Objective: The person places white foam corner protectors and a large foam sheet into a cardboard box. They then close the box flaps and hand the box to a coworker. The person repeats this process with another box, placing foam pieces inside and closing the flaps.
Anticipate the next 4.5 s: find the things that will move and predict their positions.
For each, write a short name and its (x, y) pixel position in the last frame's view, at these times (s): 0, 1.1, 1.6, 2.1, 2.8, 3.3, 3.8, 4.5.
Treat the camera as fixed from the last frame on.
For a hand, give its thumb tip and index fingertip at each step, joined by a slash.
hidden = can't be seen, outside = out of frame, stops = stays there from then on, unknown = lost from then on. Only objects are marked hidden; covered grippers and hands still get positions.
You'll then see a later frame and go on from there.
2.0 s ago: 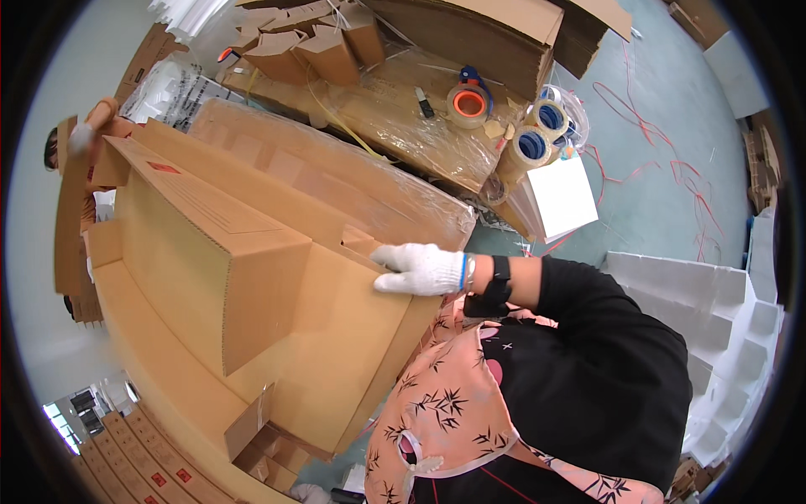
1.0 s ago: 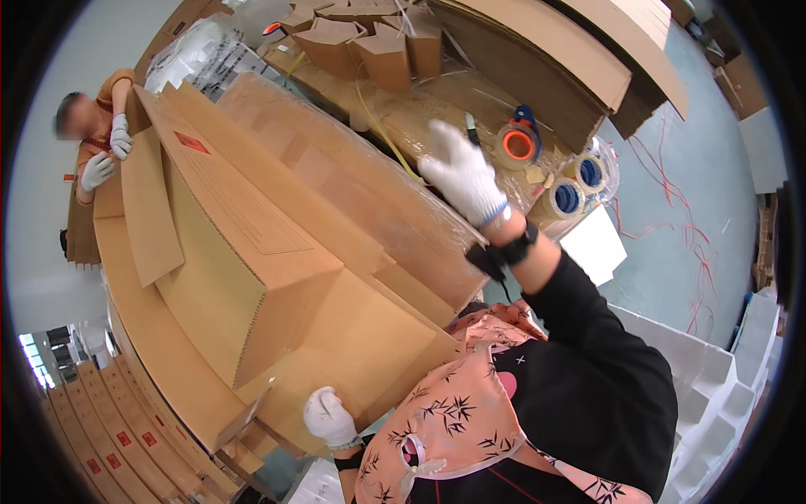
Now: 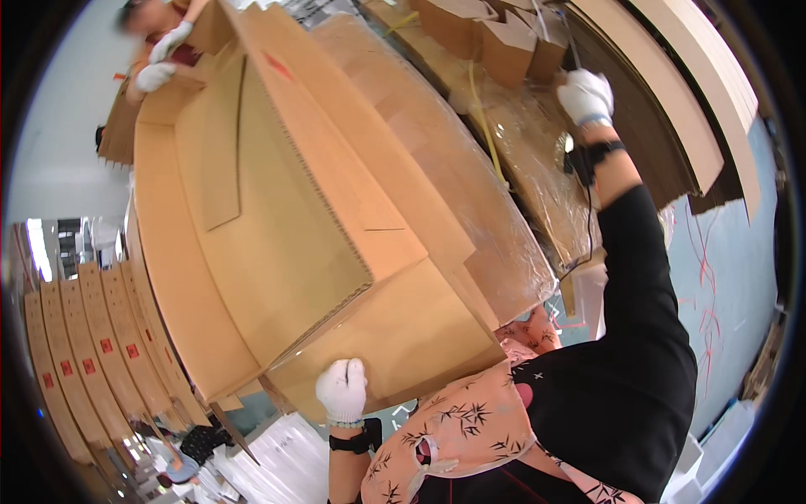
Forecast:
long cardboard box with lid: (271, 220) (208, 251) (215, 242) (215, 230) (251, 214) (223, 220) (231, 206) (333, 188)
folded cardboard corner piece: (552, 53) (228, 190) (222, 333) (224, 340) hidden hidden hidden hidden
short flat cardboard panel: (661, 82) (661, 82) (661, 82) (661, 82) (661, 82) (661, 82) (633, 60) outside
left hand: (354, 362)/(358, 373) (212, 360)/(225, 343) (215, 355)/(221, 343) (209, 360)/(213, 343) (211, 356)/(218, 341) (202, 371)/(210, 351) (195, 380)/(201, 363) (222, 418)/(223, 393)
right hand: (572, 86)/(573, 82) (210, 139)/(220, 129) (210, 343)/(231, 324) (208, 336)/(218, 331) (232, 284)/(228, 280) (297, 300)/(297, 259) (666, 144)/(690, 140) (752, 129)/(743, 110)

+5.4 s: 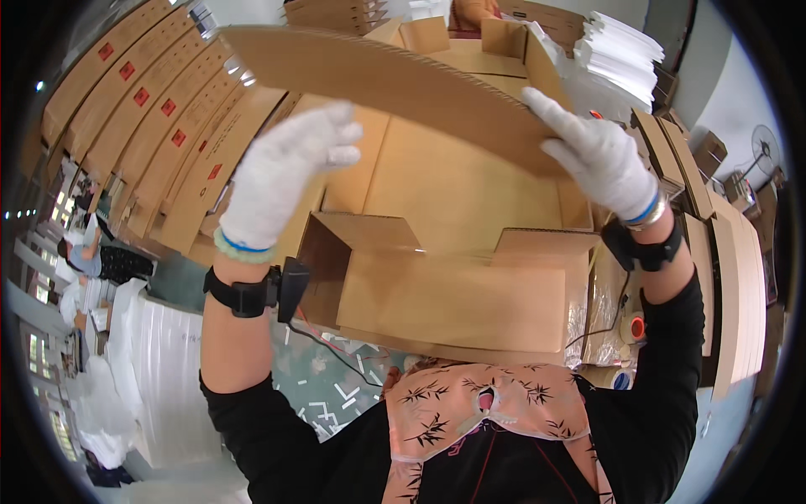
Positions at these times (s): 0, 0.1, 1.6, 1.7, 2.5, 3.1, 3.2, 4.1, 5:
short flat cardboard panel: (409, 91) (428, 130) (576, 219) (576, 219) (576, 219) (576, 219) (576, 219) (576, 219) hidden
white foam corner protector: hidden hidden hidden hidden hidden hidden hidden (553, 473) (484, 143)
white foam corner protector: hidden hidden hidden hidden hidden hidden hidden (547, 493) (495, 129)
left hand: (323, 135)/(337, 117) (331, 175)/(335, 155) (401, 229)/(394, 193) (437, 246)/(436, 208) (355, 373)/(345, 353) (373, 388)/(365, 369) (373, 387)/(365, 368) (511, 428)/(532, 405) (379, 332)/(363, 300)
right hand: (554, 143)/(518, 102) (556, 153)/(528, 110) outside outside unknown

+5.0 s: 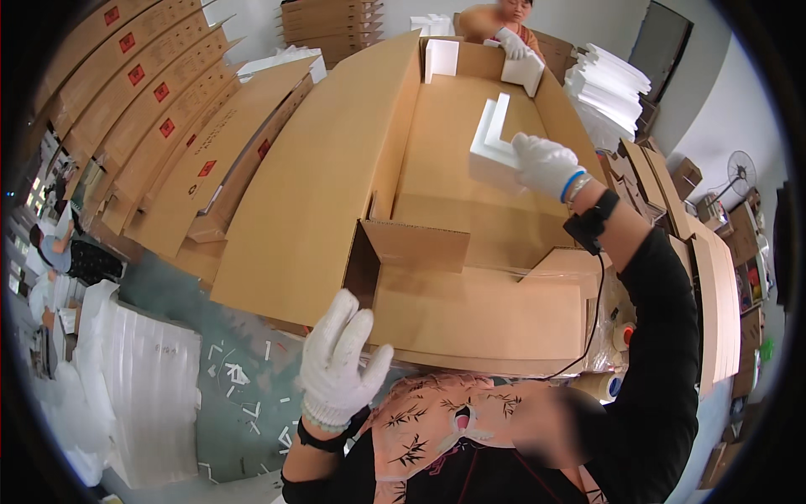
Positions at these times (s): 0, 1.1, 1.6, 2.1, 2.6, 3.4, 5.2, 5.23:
long cardboard box with lid: (453, 183) (454, 190) (461, 172) (465, 185) (472, 168) stops
short flat cardboard panel: hidden (482, 247) (453, 235) (474, 242) (472, 240) (461, 233) stops
white foam corner protector: (491, 151) (468, 168) (395, 198) stops
white foam corner protector: (502, 139) (488, 151) (419, 193) (484, 176) (584, 230) (611, 225) stops
small white foam square: hidden hidden hidden hidden hidden (602, 425) (503, 218) (506, 217)
left hand: (375, 349)/(364, 314) (399, 239)/(398, 220) (378, 226)/(374, 216) (379, 230)/(373, 218) (376, 228)/(373, 209) (427, 363)/(435, 347) (406, 363)/(406, 333) (409, 364)/(409, 333)
right hand: (524, 171)/(525, 152) (511, 167)/(510, 134) (423, 191)/(412, 167) (523, 161)/(506, 141) (593, 228)/(597, 210) (571, 442)/(594, 451) (559, 229)/(555, 206) (564, 235)/(561, 208)

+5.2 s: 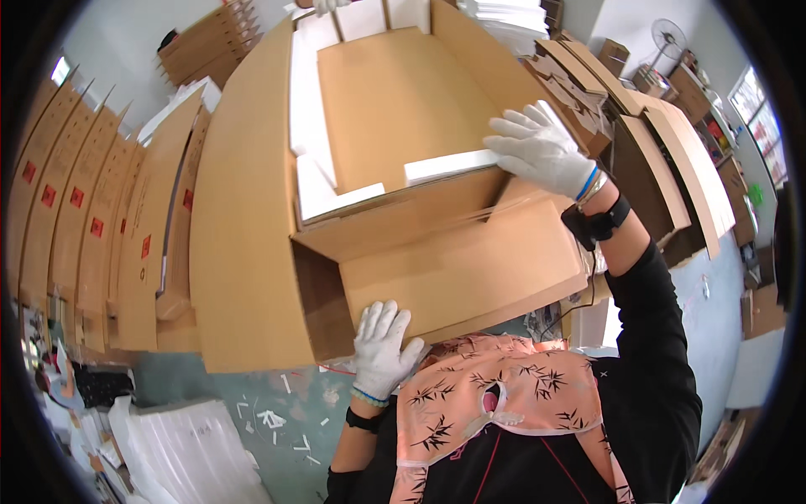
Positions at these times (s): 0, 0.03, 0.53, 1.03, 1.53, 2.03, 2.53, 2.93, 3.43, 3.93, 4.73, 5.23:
small white foam square: (450, 166) (453, 164) (538, 243) stops
long creased cardboard liner: (686, 170) (686, 170) (686, 170) (686, 170) (703, 207) (682, 166) (612, 310) (542, 211) (470, 150) (472, 178) (516, 216) (528, 253)
left hand: (418, 341)/(404, 313) (422, 340)/(408, 312) (500, 312)/(494, 280) (521, 306)/(511, 270) (522, 303)/(517, 268) (558, 282)/(546, 242) (222, 343)/(288, 257) (160, 369)/(168, 343) (190, 325)/(153, 284) (380, 137)/(350, 164) (423, 243)/(393, 201) unknown
right hand: (508, 156)/(495, 135) (515, 159)/(502, 135) (675, 261)/(678, 251) (711, 255)/(704, 259) (718, 267)/(716, 263) (728, 354)/(729, 339) (732, 316)/(730, 302) (724, 241)/(722, 187) (649, 146)/(636, 121) (613, 170)/(597, 142) (597, 209)/(568, 185) (621, 203)/(611, 157)

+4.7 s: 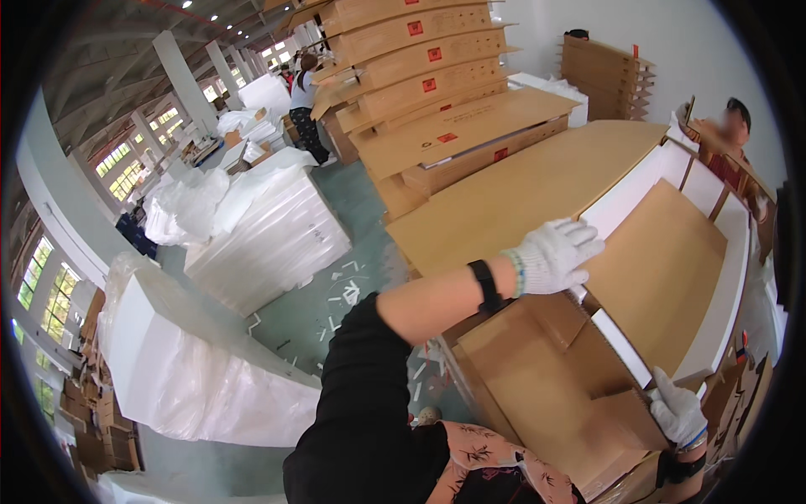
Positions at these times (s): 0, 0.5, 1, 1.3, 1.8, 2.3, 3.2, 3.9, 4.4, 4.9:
long creased cardboard liner: (623, 330) (605, 327) (605, 327) (605, 327) (605, 327) (605, 327) (605, 327) (605, 327) (605, 327) hidden
large white foam sheet: (136, 353) (136, 353) (127, 350) (122, 353) (196, 315) (752, 234) (636, 252) (631, 259) (631, 259) hidden
left hand: (580, 275)/(591, 245) (146, 334)/(128, 325) (132, 399)/(116, 400) (137, 403)/(124, 394) (254, 426)/(249, 420) (501, 347)/(513, 311) (572, 310)/(569, 290) (421, 357)/(428, 344) (431, 327)/(435, 319) (425, 321)/(437, 320)
right hand: (656, 404)/(662, 370) (669, 400)/(692, 358) (349, 394)/(327, 355) (290, 397)/(268, 366) (281, 345)/(283, 335) (742, 401)/(750, 381) (634, 365)/(620, 323) (659, 393)/(654, 389) (662, 466)/(682, 426) (582, 478)/(605, 469)

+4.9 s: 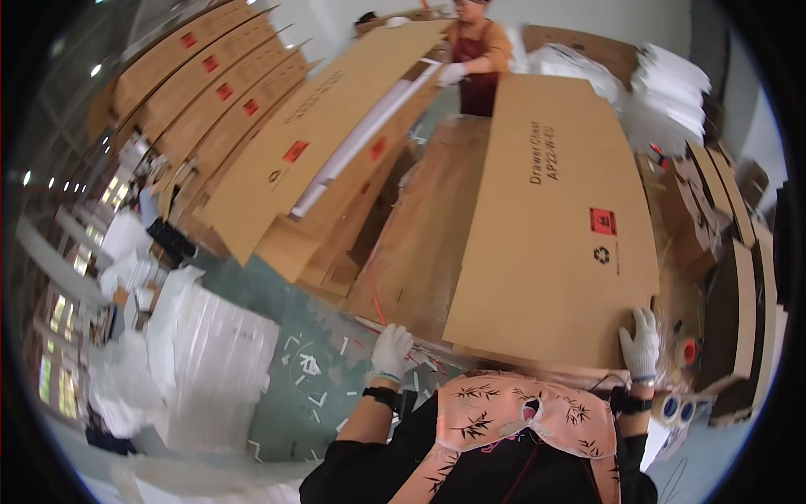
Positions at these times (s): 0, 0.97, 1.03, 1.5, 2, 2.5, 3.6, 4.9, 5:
long cardboard box with lid: (554, 220) (579, 246) (580, 236) (587, 219) (524, 210) (554, 221) stops
folded cardboard corner piece: hidden (713, 260) (713, 260) (713, 260) (713, 260) (711, 259) (693, 282) (482, 262) (486, 258)
left hand: (398, 330)/(406, 322) (478, 323)/(474, 300) (457, 309)/(443, 290) (359, 299)/(344, 308) (362, 312)/(349, 321) (443, 291)/(418, 284) (441, 270)/(424, 263) (471, 270)/(457, 245) (469, 269)/(457, 243)
right hand: (627, 332)/(638, 310) (648, 317)/(660, 301) (641, 307)/(657, 287) (613, 297)/(621, 289) (629, 292)/(637, 271) (704, 274)/(714, 266) (688, 298)/(683, 310) (471, 260)/(487, 275) (486, 258)/(497, 268)

